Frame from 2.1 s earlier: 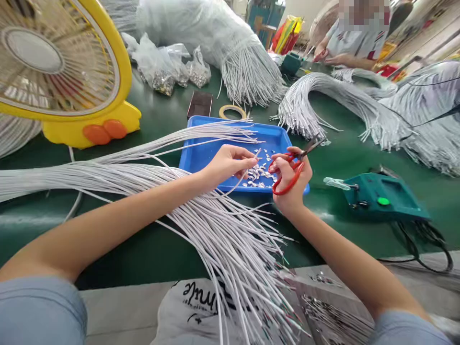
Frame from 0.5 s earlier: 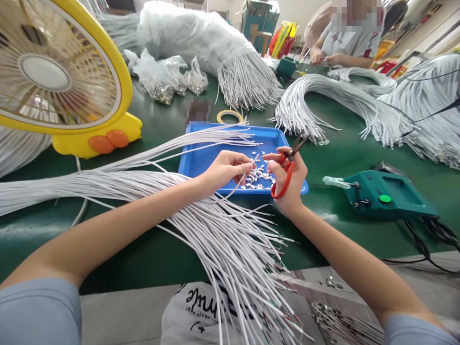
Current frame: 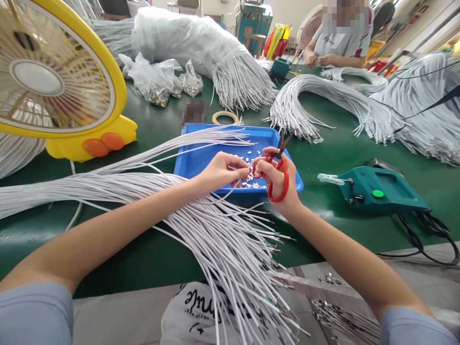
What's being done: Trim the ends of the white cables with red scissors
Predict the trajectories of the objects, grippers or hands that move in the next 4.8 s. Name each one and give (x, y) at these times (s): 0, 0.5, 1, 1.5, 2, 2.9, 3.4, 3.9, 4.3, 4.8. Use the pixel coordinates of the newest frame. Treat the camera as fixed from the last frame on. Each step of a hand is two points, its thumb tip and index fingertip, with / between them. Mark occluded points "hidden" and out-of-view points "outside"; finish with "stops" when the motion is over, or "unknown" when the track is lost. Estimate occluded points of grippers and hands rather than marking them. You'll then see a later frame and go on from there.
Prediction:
red-handled scissors: (279, 162) (275, 163) (282, 163) (278, 162) (278, 163) (274, 165) (275, 164) (261, 170) (256, 171) (257, 171)
left hand: (257, 174)/(251, 176) (258, 175)/(251, 174) (258, 171)/(252, 168) (254, 174)/(251, 179) (254, 175)/(249, 182) (256, 185)/(244, 178) (261, 182)/(248, 178) (245, 159)/(248, 161) (246, 163)/(248, 167) (244, 163)/(244, 170)
right hand: (257, 162)/(263, 152) (252, 166)/(261, 155) (261, 164)/(267, 154) (257, 163)/(265, 156) (255, 167)/(264, 156) (246, 169)/(259, 157) (251, 166)/(261, 156) (248, 167)/(246, 158) (248, 170)/(243, 160) (248, 171)/(243, 162)

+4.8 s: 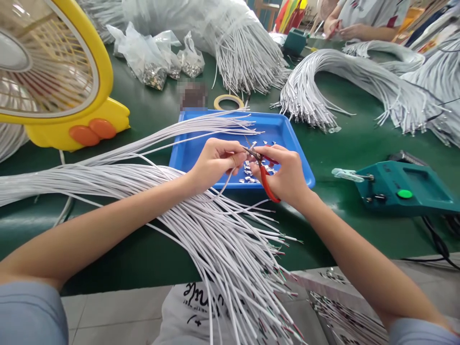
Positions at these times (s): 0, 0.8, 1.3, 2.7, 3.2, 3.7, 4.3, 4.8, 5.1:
red-handled scissors: (262, 166) (285, 161) (283, 165) (283, 157) (283, 158) (285, 162) (288, 157) (290, 156) (290, 150)
white cable: (227, 180) (234, 189) (231, 192) (234, 190) (234, 190) (231, 189) (235, 188) stops
left hand: (247, 157)/(247, 165) (263, 174)/(258, 173) (260, 178)/(249, 175) (261, 177)/(254, 175) (258, 177)/(250, 177) (265, 175)/(246, 173) (256, 173)/(254, 180) (261, 174)/(251, 171) (260, 171)/(254, 169)
right hand: (252, 166)/(247, 155) (254, 167)/(262, 147) (252, 169)/(263, 149) (254, 165)/(262, 148) (249, 166)/(263, 151) (254, 170)/(262, 153) (255, 165)/(265, 147) (256, 166)/(267, 147) (267, 152)/(275, 137)

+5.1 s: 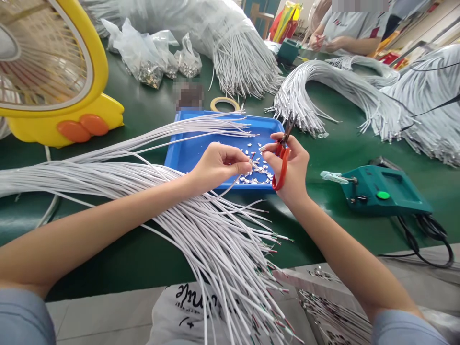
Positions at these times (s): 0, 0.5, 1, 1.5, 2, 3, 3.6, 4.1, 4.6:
red-handled scissors: (284, 151) (291, 147) (296, 145) (306, 145) (295, 148) (290, 153) (284, 161) (281, 156) (279, 160)
white cable: (231, 186) (235, 195) (234, 214) hidden hidden hidden hidden hidden hidden
white cable: hidden hidden hidden (218, 127) (250, 208) (235, 187) (235, 185) (233, 188) (232, 189)
left hand: (256, 171)/(250, 169) (257, 186)/(261, 185) (251, 202)/(248, 200) (215, 130)/(218, 131) (275, 192)/(261, 207) (261, 173)/(254, 176) (262, 164)/(255, 174) (263, 177)/(251, 175) (260, 177)/(248, 176)
right hand: (263, 153)/(270, 138) (267, 144)/(277, 136) (275, 141)/(281, 134) (287, 137)/(294, 133) (274, 144)/(281, 137) (260, 157)/(269, 142) (260, 159)/(267, 148) (252, 160)/(263, 149) (254, 163)/(263, 151)

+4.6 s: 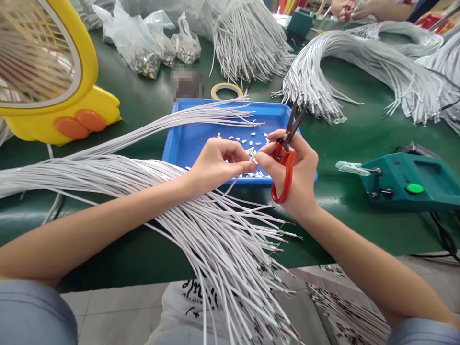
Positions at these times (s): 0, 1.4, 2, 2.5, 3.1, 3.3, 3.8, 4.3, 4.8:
red-handled scissors: (286, 150) (258, 162) (288, 142) (290, 142) (291, 140) (288, 143) (285, 148) (271, 165) (290, 140)
white cable: (233, 184) (221, 184) (226, 183) (227, 184) (226, 186) (225, 186) (225, 189) (223, 187) (225, 185)
left hand: (264, 170)/(250, 169) (250, 152)/(246, 160) (254, 154)/(251, 160) (254, 155)/(253, 168) (265, 165)/(254, 164) (262, 162)/(251, 161) (252, 158)/(250, 160) (244, 154)/(243, 158) (248, 153)/(248, 157)
right hand: (256, 155)/(267, 140) (248, 162)/(242, 147) (260, 145)/(267, 128) (254, 157)/(267, 134) (254, 153)/(266, 135) (252, 155)/(265, 137) (248, 158)/(262, 140) (245, 164)/(253, 149) (264, 140)/(274, 128)

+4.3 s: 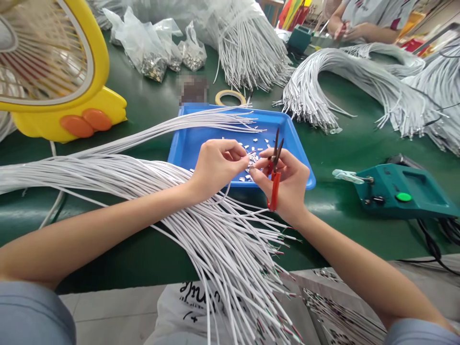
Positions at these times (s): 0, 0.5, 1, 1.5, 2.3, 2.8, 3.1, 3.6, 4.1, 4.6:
red-handled scissors: (275, 171) (292, 148) (287, 154) (305, 142) (302, 146) (305, 146) (317, 142) (300, 149) (291, 155) (301, 153)
white cable: (228, 190) (231, 188) (232, 188) (246, 223) hidden hidden hidden hidden hidden hidden
white cable: hidden hidden hidden hidden hidden (215, 113) (288, 218) (249, 191) (237, 186) (242, 192)
left hand: (249, 159)/(248, 162) (254, 158)/(254, 162) (256, 162)/(255, 168) (254, 211)/(249, 218) (199, 125)/(191, 121) (211, 113)/(206, 120) (285, 227)/(270, 224) (279, 165)/(271, 170) (265, 150)/(262, 156) (266, 170)/(266, 172)
right hand: (250, 169)/(258, 155) (267, 146)/(277, 136) (254, 159)/(268, 144) (280, 138)/(291, 129) (280, 141)/(291, 130) (285, 141)/(295, 130) (294, 139)/(306, 128) (278, 145)/(289, 134) (266, 155)/(277, 140) (270, 157)/(283, 139)

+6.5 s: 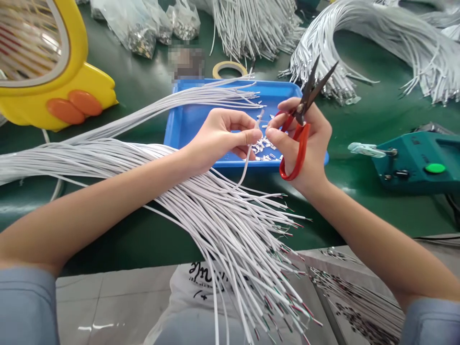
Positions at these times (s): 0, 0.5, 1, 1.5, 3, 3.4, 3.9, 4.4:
red-handled scissors: (300, 119) (394, 175) (361, 187) (310, 156) stops
white cable: (246, 167) (243, 166) (270, 192) (263, 189) (266, 193) (265, 192) (264, 191) (268, 197)
green wire-twisting machine: (428, 163) (428, 163) (428, 163) (419, 168) (373, 196) (370, 196) (354, 193) (401, 193)
left hand: (272, 132)/(257, 137) (277, 127)/(262, 133) (311, 179)/(301, 169) (289, 172)/(300, 156) (279, 184)/(286, 177) (281, 185)/(285, 176) (279, 183)/(285, 175) (302, 184)/(305, 166)
right hand: (265, 131)/(278, 112) (359, 156)/(353, 148) (344, 184)/(350, 177) (369, 155)/(374, 145) (307, 183)/(305, 185) (304, 183)/(303, 186) (345, 159)/(328, 163) (407, 155)/(379, 162)

